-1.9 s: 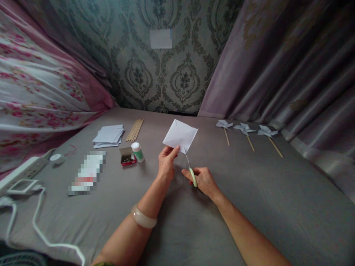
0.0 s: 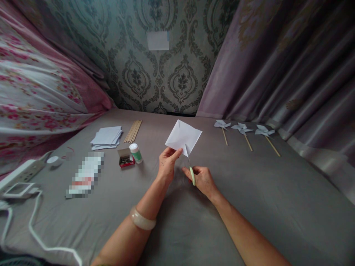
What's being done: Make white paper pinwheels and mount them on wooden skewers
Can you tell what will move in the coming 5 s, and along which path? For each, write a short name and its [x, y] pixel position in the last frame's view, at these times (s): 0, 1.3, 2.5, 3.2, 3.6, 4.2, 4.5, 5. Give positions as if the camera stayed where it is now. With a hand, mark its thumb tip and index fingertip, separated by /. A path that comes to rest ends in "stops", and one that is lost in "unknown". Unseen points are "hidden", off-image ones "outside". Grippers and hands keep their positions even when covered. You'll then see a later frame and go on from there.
white paper square: [184, 137] [182, 137] [194, 166] [193, 169] stops
green-handled scissors: [190, 166] [191, 166] [251, 184] [244, 178] [256, 190] stops
left hand: [183, 150]/[181, 147] [182, 150]/[179, 148] [184, 164]/[186, 161] [178, 159]/[177, 161] [161, 165]/[160, 168] [157, 168]/[157, 171] [143, 161]/[140, 163] [140, 154]/[135, 152]
right hand: [182, 170]/[191, 179] [182, 169]/[191, 180] [255, 194]/[259, 195] [245, 181]/[242, 181] [190, 190]/[190, 175] [194, 191]/[191, 178] [193, 188]/[191, 177] [193, 187]/[191, 176]

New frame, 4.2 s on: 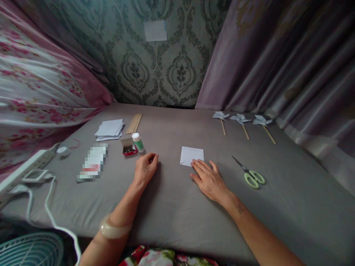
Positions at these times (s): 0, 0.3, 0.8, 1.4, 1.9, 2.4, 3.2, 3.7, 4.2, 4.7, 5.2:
green and white glue stick: [138, 143] [138, 143] [138, 142] [192, 153] [206, 151] [211, 146] [194, 147] [195, 146] [193, 146] [194, 143] [194, 146]
left hand: [158, 155]/[159, 159] [145, 149]/[143, 151] [142, 144]/[137, 142] [197, 156]/[189, 152] [185, 149]/[184, 150] [185, 158]/[187, 159] [189, 167]/[189, 167] [189, 166]/[190, 165] stops
right hand: [192, 175]/[190, 165] [191, 173]/[189, 164] [191, 172]/[190, 163] [196, 168]/[202, 155] [209, 157]/[209, 153] [216, 142]/[218, 144] [190, 145]/[193, 143] [188, 146]/[192, 146] [189, 147]/[190, 146] [189, 143]/[192, 144] [187, 147]/[190, 146]

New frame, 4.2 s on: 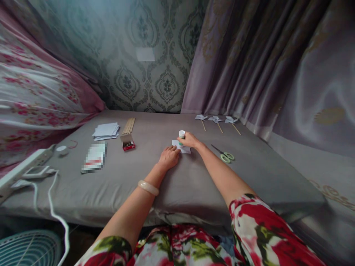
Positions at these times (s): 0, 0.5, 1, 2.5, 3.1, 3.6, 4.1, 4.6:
green and white glue stick: [181, 137] [182, 135] [182, 137] [181, 138] [183, 137] [191, 137] [184, 138] [183, 138]
right hand: [178, 139]/[179, 139] [178, 136]/[181, 137] [177, 139]/[179, 139] [177, 138]/[181, 139] [181, 142]/[179, 140] [187, 134]/[188, 137] [179, 140]/[181, 139] [180, 141]/[180, 140]

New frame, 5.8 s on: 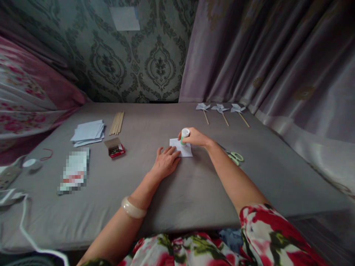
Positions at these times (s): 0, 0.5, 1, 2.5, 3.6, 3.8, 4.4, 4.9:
green and white glue stick: [184, 137] [197, 139] [182, 149] [132, 141] stops
left hand: [179, 159]/[181, 154] [180, 151]/[179, 148] [185, 155]/[181, 147] [135, 143]/[130, 139] [154, 151]/[153, 150] [177, 160]/[177, 157] [178, 159]/[179, 161] [177, 157]/[176, 158]
right hand: [183, 141]/[180, 140] [199, 138]/[201, 137] [186, 150]/[182, 150] [187, 157]/[184, 155] [187, 156]/[186, 159] [190, 154]/[186, 156] [186, 158]/[184, 158] [181, 159]/[180, 161]

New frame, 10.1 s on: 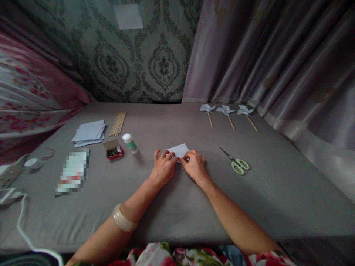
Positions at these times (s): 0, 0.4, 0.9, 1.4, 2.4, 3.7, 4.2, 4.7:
left hand: [174, 162]/[181, 160] [174, 163]/[180, 160] [174, 163]/[180, 159] [172, 161]/[176, 159] [178, 165]/[177, 167] [179, 167]/[181, 166] [174, 162]/[177, 162] [170, 160]/[174, 160]
right hand: [182, 158]/[183, 160] [185, 160]/[179, 157] [183, 159]/[178, 157] [183, 159]/[177, 157] [198, 149]/[196, 151] [190, 157]/[186, 156] [186, 163]/[179, 157] [178, 162]/[177, 162]

